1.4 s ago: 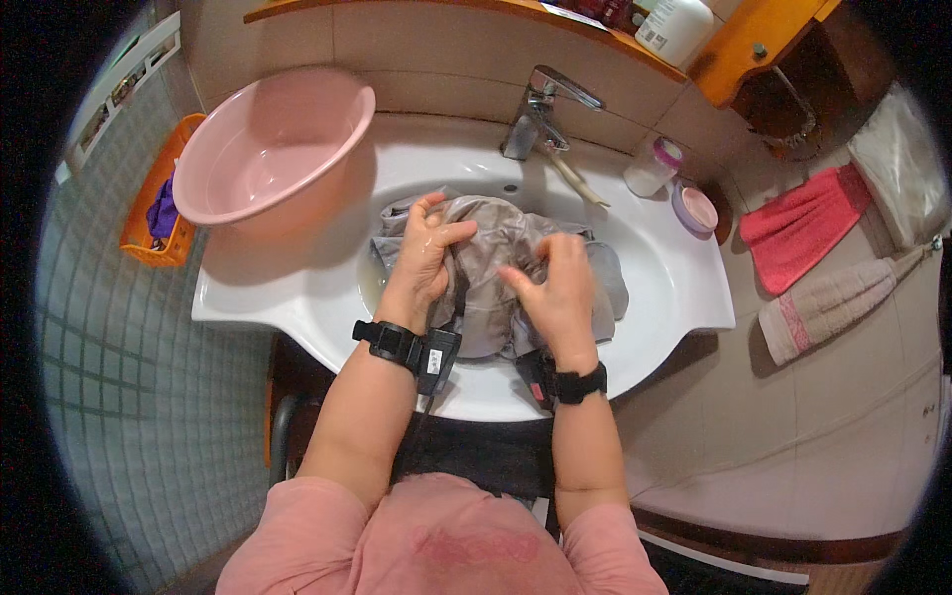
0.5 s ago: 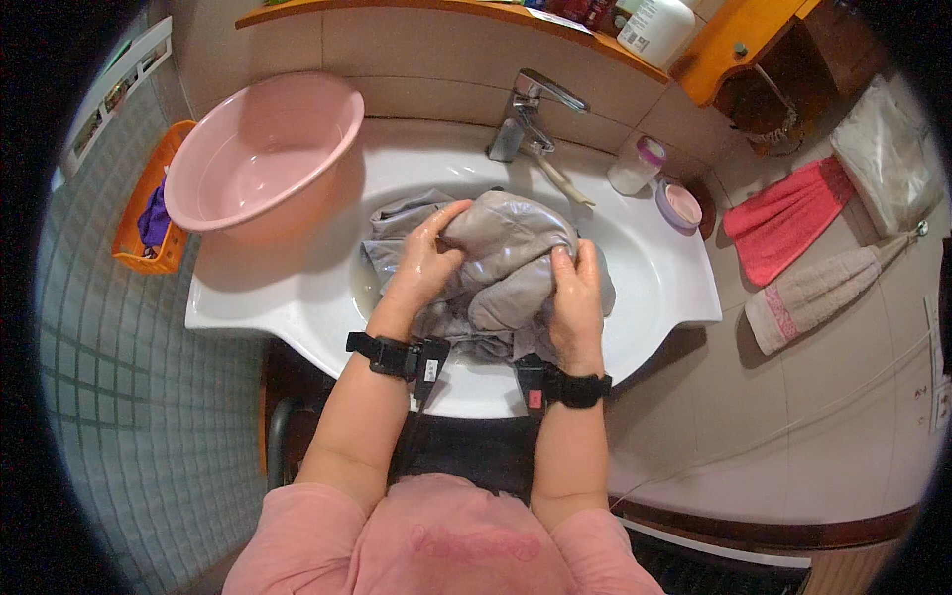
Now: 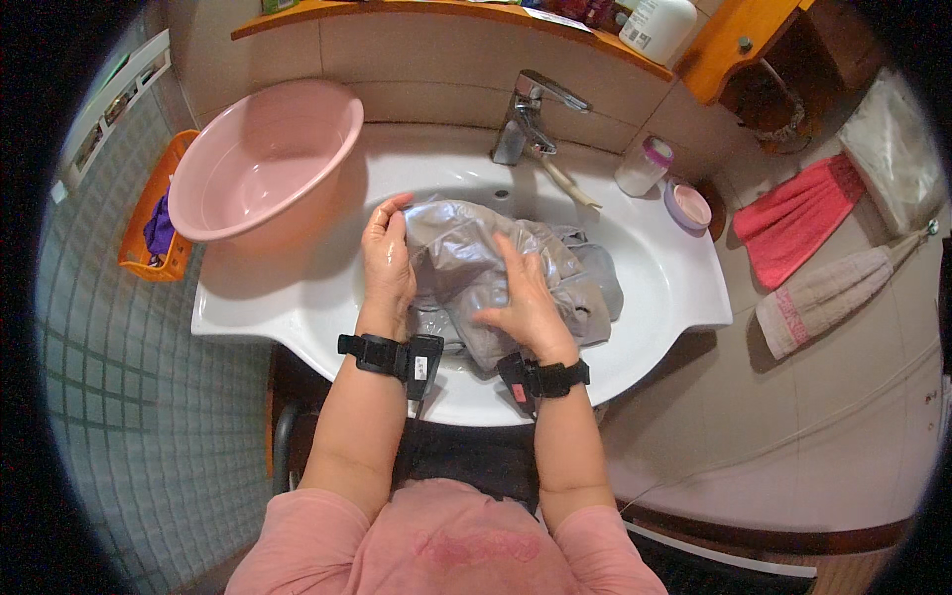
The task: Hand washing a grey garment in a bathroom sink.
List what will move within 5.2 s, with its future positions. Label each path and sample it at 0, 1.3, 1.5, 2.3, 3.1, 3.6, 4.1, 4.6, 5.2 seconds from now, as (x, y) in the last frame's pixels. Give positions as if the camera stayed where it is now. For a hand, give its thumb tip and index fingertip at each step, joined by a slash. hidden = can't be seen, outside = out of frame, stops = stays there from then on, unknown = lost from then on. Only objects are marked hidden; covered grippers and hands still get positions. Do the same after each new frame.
grey garment: (479, 271) (484, 271) (477, 265) (488, 241) (488, 270) (478, 266) (473, 235) (475, 270) (503, 263)
left hand: (403, 208)/(408, 191) (463, 222)/(476, 226) (452, 215)/(447, 215) (455, 221)/(477, 229) (479, 232)/(495, 234) (472, 231)/(491, 237) (472, 233)/(491, 239) (415, 203)/(435, 208) (509, 267)/(496, 236)
right hand: (489, 299)/(500, 239) (510, 233)/(534, 217) (476, 281)/(502, 226) (447, 272)/(464, 252) (500, 232)/(504, 235) (479, 243)/(491, 244) (467, 245)/(479, 245) (501, 291)/(521, 271) (579, 258)/(576, 246)

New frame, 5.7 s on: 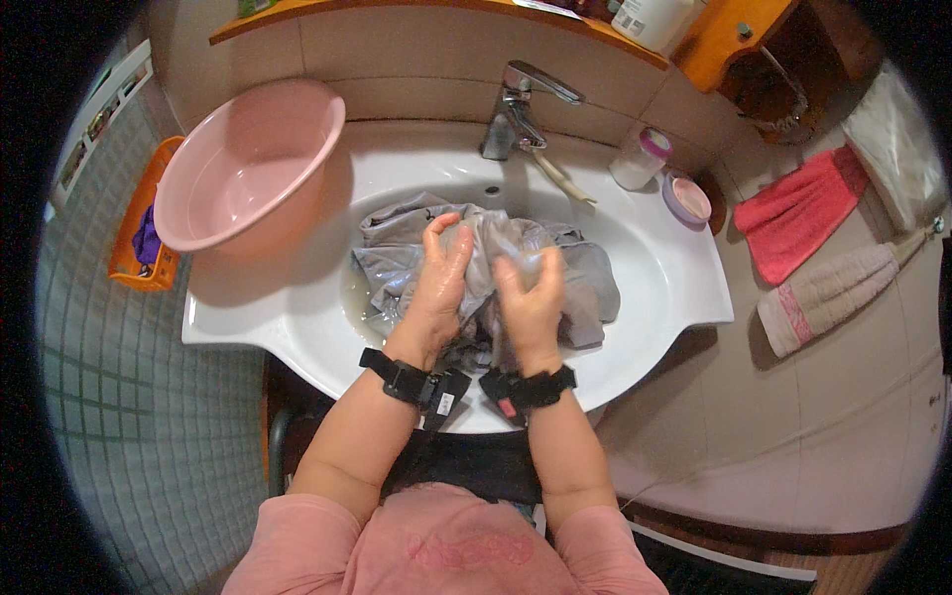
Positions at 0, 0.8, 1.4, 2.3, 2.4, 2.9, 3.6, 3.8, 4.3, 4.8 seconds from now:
grey garment: (482, 274) (484, 278) (484, 274) (503, 272) (506, 268) (497, 282) (480, 278) (490, 247) (485, 252) (478, 278)
left hand: (464, 223)/(465, 222) (463, 230)/(488, 239) (369, 190)/(397, 188) (479, 256)/(459, 212) (483, 267)/(469, 222) (455, 234)/(464, 225) (463, 226)/(487, 239) (466, 238)/(486, 242) (465, 242)/(487, 252) (406, 199)/(421, 211)
right hand: (502, 254)/(523, 246) (502, 237)/(512, 245) (522, 337)/(535, 331) (608, 243)/(616, 236) (607, 242)/(618, 231) (540, 265)/(548, 238) (484, 248)/(494, 253) (464, 265)/(475, 267) (458, 265)/(469, 268) (526, 282)/(544, 269)

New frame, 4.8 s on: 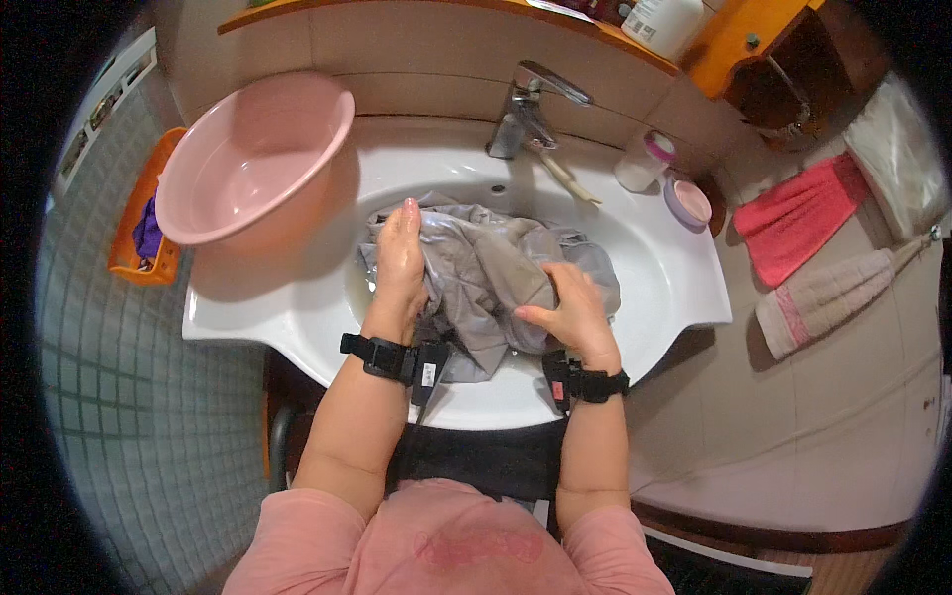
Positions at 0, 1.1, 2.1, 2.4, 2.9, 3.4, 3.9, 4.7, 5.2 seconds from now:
grey garment: (485, 277) (490, 278) (490, 275) (490, 282) (507, 261) (508, 246) (496, 292) (492, 247) (480, 248)
left hand: (415, 198)/(429, 210) (468, 239)/(468, 212) (481, 232)/(499, 246) (476, 229)/(468, 223) (458, 200)/(447, 169) (430, 146)/(417, 127) (444, 235)/(426, 210) (462, 234)/(483, 241) (469, 241)/(485, 250)
right hand: (532, 281)/(549, 269) (522, 254)/(531, 248) (494, 238)/(500, 250) (545, 290)/(558, 261) (639, 255)/(636, 249) (656, 191)/(655, 186) (577, 264)/(584, 250) (464, 255)/(475, 260) (472, 255)/(478, 259)

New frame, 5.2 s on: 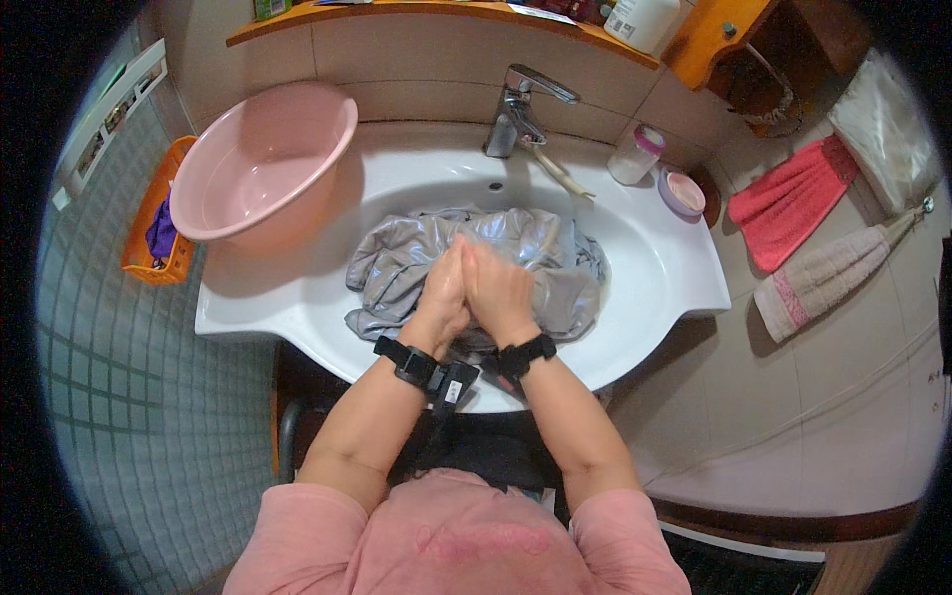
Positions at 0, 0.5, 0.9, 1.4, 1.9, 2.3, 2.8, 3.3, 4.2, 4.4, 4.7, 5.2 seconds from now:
grey garment: (485, 241) (484, 274) (489, 280) (508, 287) (501, 246) (500, 242) (492, 245) (500, 281) (504, 225) (513, 248) (513, 279) (510, 284)
left hand: (474, 235)/(490, 243) (476, 234)/(495, 241) (434, 205)/(451, 215) (507, 231)/(494, 208) (486, 219)/(502, 229) (485, 234)/(502, 243) (479, 238)/(499, 244) (482, 197)/(489, 210) (396, 107)/(407, 116) (435, 163)/(433, 160) (463, 244)/(469, 230) (485, 293)/(484, 266)
right hand: (477, 247)/(483, 251) (485, 236)/(497, 244) (539, 282)/(562, 260) (572, 244)/(576, 238) (497, 254)/(508, 247) (488, 252)/(490, 247) (479, 257)/(487, 262) (556, 294)/(571, 248) (670, 195)/(669, 183) (663, 214)/(665, 204) (630, 266)/(620, 247) (577, 266)/(592, 233)

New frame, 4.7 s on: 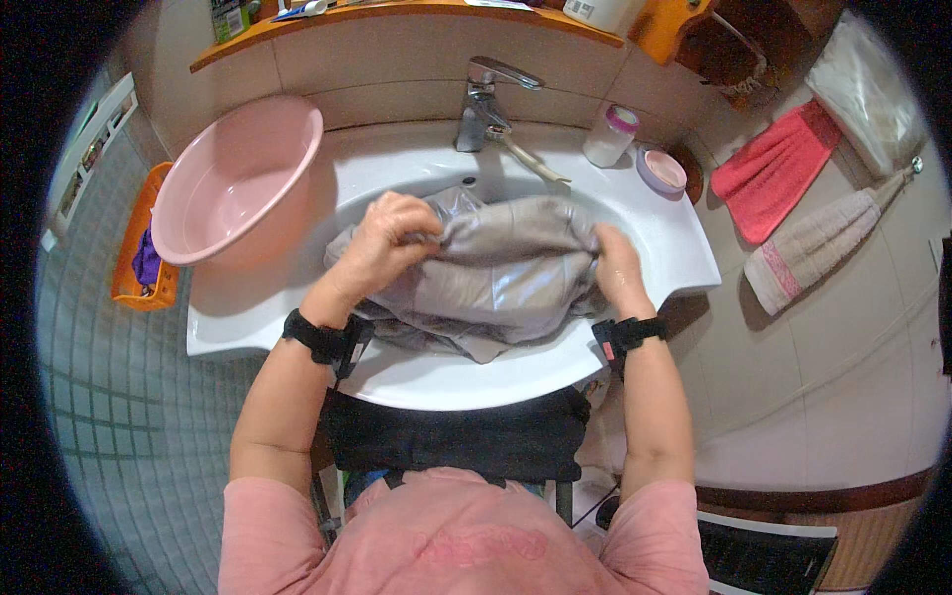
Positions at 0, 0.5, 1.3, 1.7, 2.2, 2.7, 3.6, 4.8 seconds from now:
grey garment: (485, 274) (483, 279) (468, 243) (463, 260) (459, 271) (482, 276) (472, 260) (466, 272)
left hand: (428, 245)/(432, 230) (458, 291)/(454, 264) (453, 228)/(459, 228) (443, 231)/(467, 235) (429, 224)/(452, 224) (476, 238)/(447, 210) (461, 234)/(483, 240) (466, 289)/(427, 207)
right hand: (606, 248)/(594, 230) (550, 254)/(561, 218) (473, 244)/(490, 237) (456, 233)/(469, 247) (483, 244)/(498, 233) (538, 260)/(541, 238) (482, 232)/(492, 242) (551, 276)/(550, 268)

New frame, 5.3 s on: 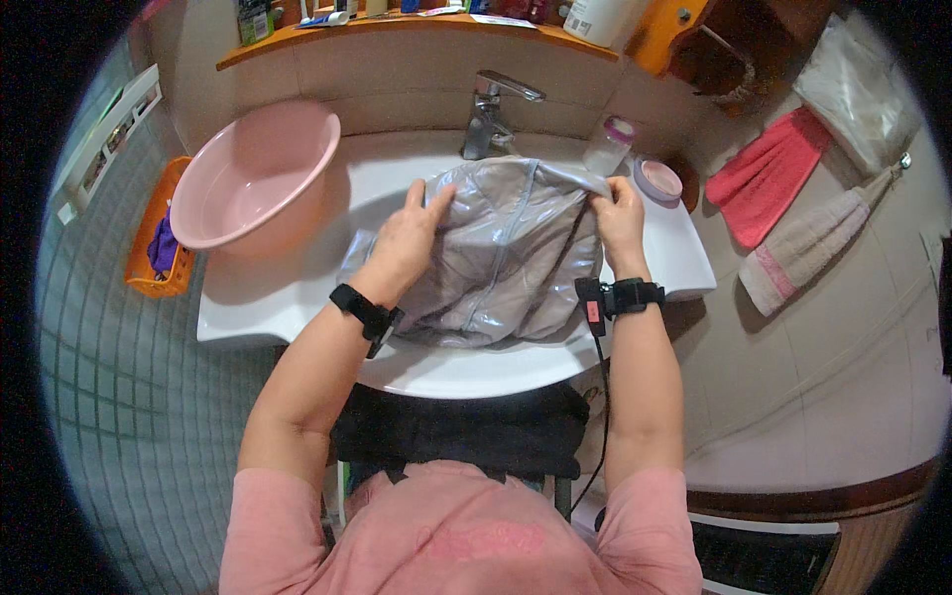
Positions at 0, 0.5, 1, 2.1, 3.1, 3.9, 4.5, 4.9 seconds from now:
grey garment: (491, 256) (480, 271) (471, 274) (468, 271) (478, 254) (471, 248) (460, 256) (481, 254)
left hand: (415, 220)/(450, 179) (437, 323)/(463, 256) (425, 325)/(457, 262) (443, 300)/(443, 274) (418, 277)/(420, 271) (393, 184)/(387, 180) (429, 306)/(430, 236) (459, 300)/(465, 244)
right hand: (598, 194)/(598, 188) (532, 309)/(529, 249) (514, 304)/(508, 256) (507, 292)/(516, 267) (631, 193)/(625, 195) (507, 259)/(508, 244) (534, 216)/(539, 217) (548, 231)/(547, 208)

